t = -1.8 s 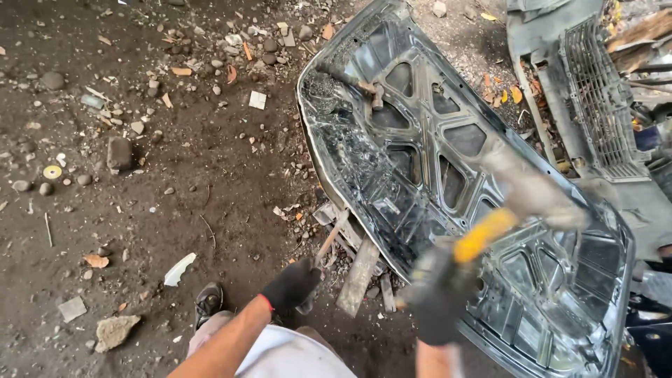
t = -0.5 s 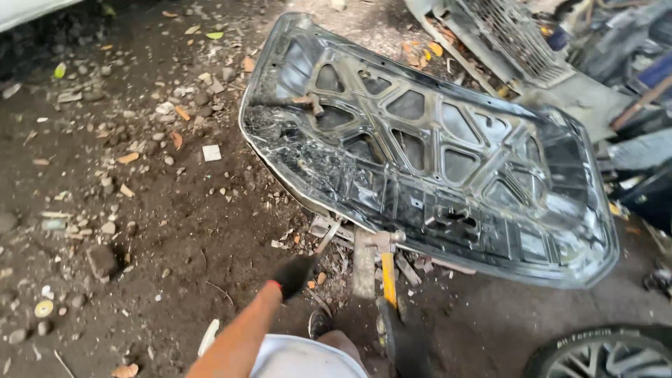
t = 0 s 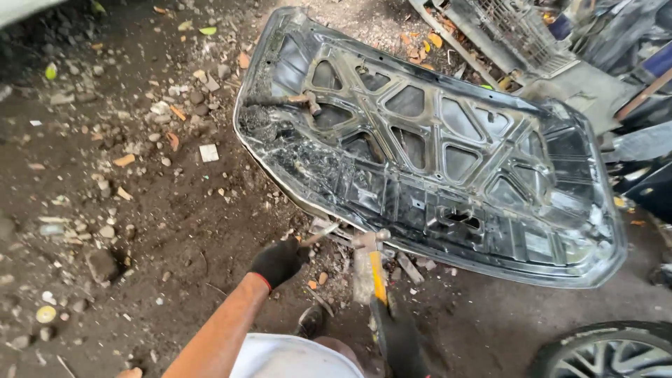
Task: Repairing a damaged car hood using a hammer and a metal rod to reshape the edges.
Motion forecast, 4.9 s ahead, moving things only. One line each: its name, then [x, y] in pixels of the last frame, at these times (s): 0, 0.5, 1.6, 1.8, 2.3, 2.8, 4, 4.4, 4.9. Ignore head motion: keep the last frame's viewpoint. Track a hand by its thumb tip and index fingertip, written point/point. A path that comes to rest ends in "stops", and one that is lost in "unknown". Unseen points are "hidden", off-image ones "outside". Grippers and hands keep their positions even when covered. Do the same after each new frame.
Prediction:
yellow-handled ball-peen hammer: [377, 277] [374, 254] [321, 227] [319, 219] [316, 211] [297, 212] [360, 184] [338, 180] [313, 231]
metal rod: [313, 239] [306, 214] [291, 225] [284, 231] [289, 225] [283, 220] [288, 225] [291, 206] [291, 219]
left hand: [303, 248]/[294, 252] [292, 216]/[281, 215] [271, 232]/[267, 245] [268, 237]/[256, 253] [270, 236]/[268, 243] [275, 226]/[269, 237] [268, 240]/[267, 244] [270, 242]/[270, 245] [266, 244]/[265, 244]
right hand: [372, 301]/[371, 306] [369, 278]/[370, 279] [309, 245]/[312, 251] [305, 233]/[311, 231] [305, 230]/[311, 231] [296, 232]/[301, 235] [340, 198]/[337, 204] [334, 199]/[335, 208] [300, 252]/[305, 258]

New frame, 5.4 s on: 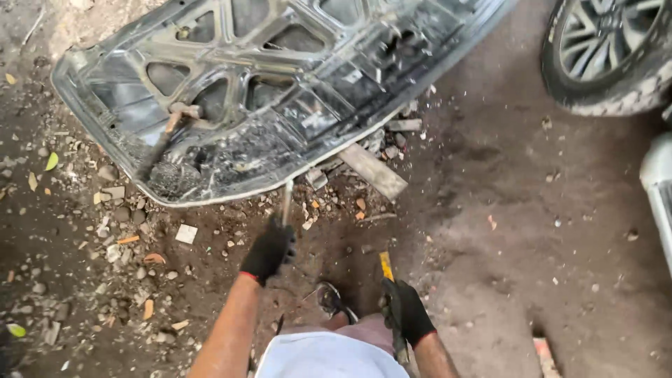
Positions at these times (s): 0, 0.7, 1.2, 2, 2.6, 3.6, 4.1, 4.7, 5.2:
yellow-handled ball-peen hammer: [387, 273] [397, 340] [347, 301] [344, 253] [347, 255] [334, 235] [342, 252] [333, 245] [422, 264]
metal rod: [286, 210] [295, 242] [264, 237] [249, 239] [272, 248] [267, 237] [274, 243] [281, 243] [274, 234]
left hand: [293, 228]/[290, 217] [302, 253]/[299, 268] [272, 243]/[271, 254] [260, 254]/[245, 256] [276, 273]/[259, 273] [275, 264]/[261, 267] [282, 267]/[264, 270] [286, 273]/[275, 278] [282, 255]/[269, 261]
right hand: [385, 280]/[384, 292] [389, 345]/[384, 355] [346, 306]/[335, 310] [342, 255]/[330, 261] [333, 252]/[324, 257] [328, 245]/[323, 256] [325, 250]/[319, 260] [327, 256]/[319, 267] [394, 272]/[396, 274]

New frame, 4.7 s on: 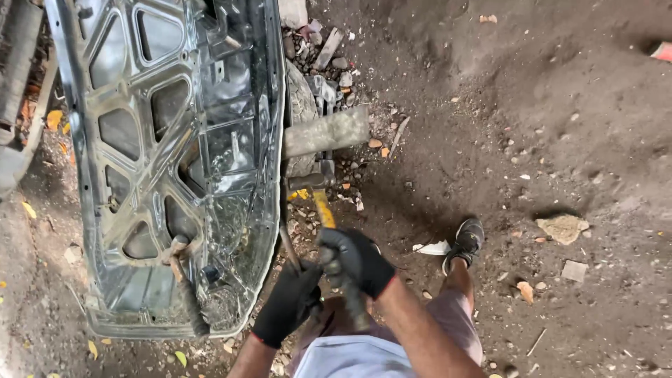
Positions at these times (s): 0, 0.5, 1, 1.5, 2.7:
yellow-handled ball-peen hammer: [327, 217] [413, 160] [316, 132] [320, 110] [403, 85]
metal rod: [291, 252] [289, 248] [305, 223] [322, 202] [320, 171]
left hand: [316, 270]/[311, 281] [310, 257]/[304, 271] [317, 232]/[317, 234] [329, 209]/[332, 210] [340, 174]/[343, 180]
right hand: [329, 230]/[330, 244] [395, 190]/[401, 190] [323, 145]/[325, 128] [340, 122]/[339, 106] [426, 97]/[419, 74]

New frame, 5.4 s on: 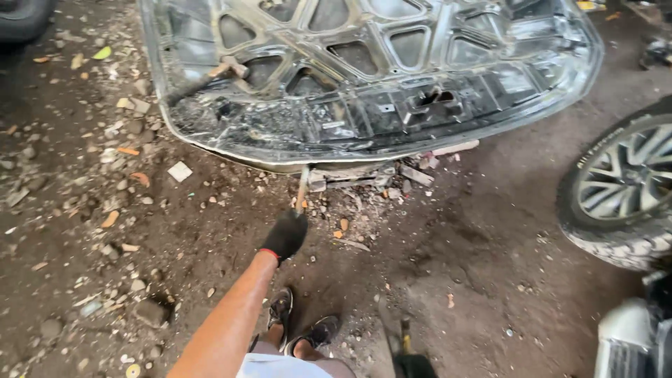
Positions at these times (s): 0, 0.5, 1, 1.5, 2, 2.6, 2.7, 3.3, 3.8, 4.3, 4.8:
yellow-handled ball-peen hammer: [406, 342] [404, 297] [327, 298] [336, 318] [348, 339] [328, 314] [326, 303] [283, 224] [273, 199] [318, 220] [326, 212]
metal rod: [301, 195] [302, 195] [293, 195] [270, 184] [278, 171] [258, 180] [262, 183] [260, 198] [220, 203] [257, 191] [242, 191]
damaged car hood: [357, 63] [357, 63] [355, 74] [385, 112] [389, 116] [395, 120] [393, 117] [364, 103] [336, 92] [314, 62] [305, 68]
left hand: [302, 216]/[299, 221] [303, 219]/[298, 214] [289, 214]/[284, 212] [273, 201]/[267, 200] [284, 177]/[288, 185] [266, 182]/[270, 200] [269, 191]/[274, 199] [256, 214]/[255, 219] [221, 219]/[221, 221] [271, 207]/[271, 208] [254, 199]/[263, 207]
right hand: [419, 357]/[426, 358] [398, 309]/[400, 313] [327, 312]/[334, 313] [338, 333]/[348, 333] [348, 352]/[352, 358] [324, 325]/[328, 334] [323, 315]/[322, 317] [283, 235]/[288, 239] [278, 209]/[282, 211] [324, 220]/[326, 229] [334, 217]/[332, 219]

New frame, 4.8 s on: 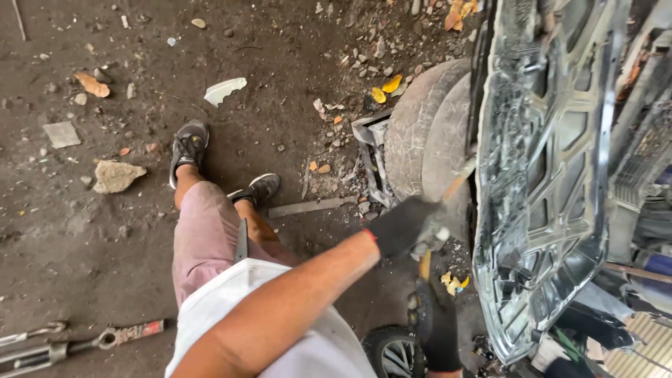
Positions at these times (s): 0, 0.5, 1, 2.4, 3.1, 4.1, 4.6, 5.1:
yellow-handled ball-peen hammer: [424, 273] [432, 282] [521, 269] [551, 239] [565, 273] [426, 280] [446, 271] [470, 260]
metal rod: [452, 190] [426, 187] [424, 183] [413, 171] [408, 170] [437, 200] [425, 187] [414, 180]
damaged car hood: [546, 173] [572, 209] [589, 237] [569, 226] [563, 225] [530, 197] [535, 195] [544, 203]
left hand: [442, 206]/[437, 223] [408, 203]/[398, 201] [398, 200]/[389, 197] [391, 192]/[386, 188] [381, 180]/[376, 178] [428, 237]/[425, 233] [413, 221]/[406, 216] [385, 203]/[385, 199]
right hand: [424, 288]/[417, 280] [426, 300]/[424, 288] [491, 278]/[480, 268] [521, 262]/[512, 255] [556, 277]/[537, 266] [412, 278]/[405, 276] unknown

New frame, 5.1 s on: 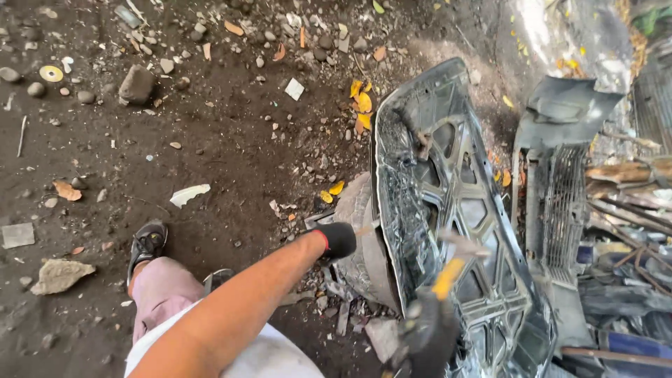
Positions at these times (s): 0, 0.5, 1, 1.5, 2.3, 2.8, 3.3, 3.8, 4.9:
yellow-handled ball-peen hammer: [406, 278] [424, 259] [391, 271] [355, 255] [359, 266] [323, 266] [310, 278] [348, 257] [362, 260]
metal rod: [362, 231] [355, 220] [368, 214] [378, 225] [407, 225] [455, 286] [434, 303] [436, 309] [432, 333]
damaged car hood: [462, 242] [452, 233] [474, 244] [508, 306] [510, 305] [562, 320] [548, 340] [543, 365] outside
left hand: [339, 251]/[339, 249] [341, 233]/[336, 240] [353, 226]/[346, 230] [359, 220]/[369, 216] [382, 214]/[399, 211] [397, 281]/[416, 279] [385, 335]/[393, 308] [384, 286]/[408, 279] [401, 347]/[413, 330]

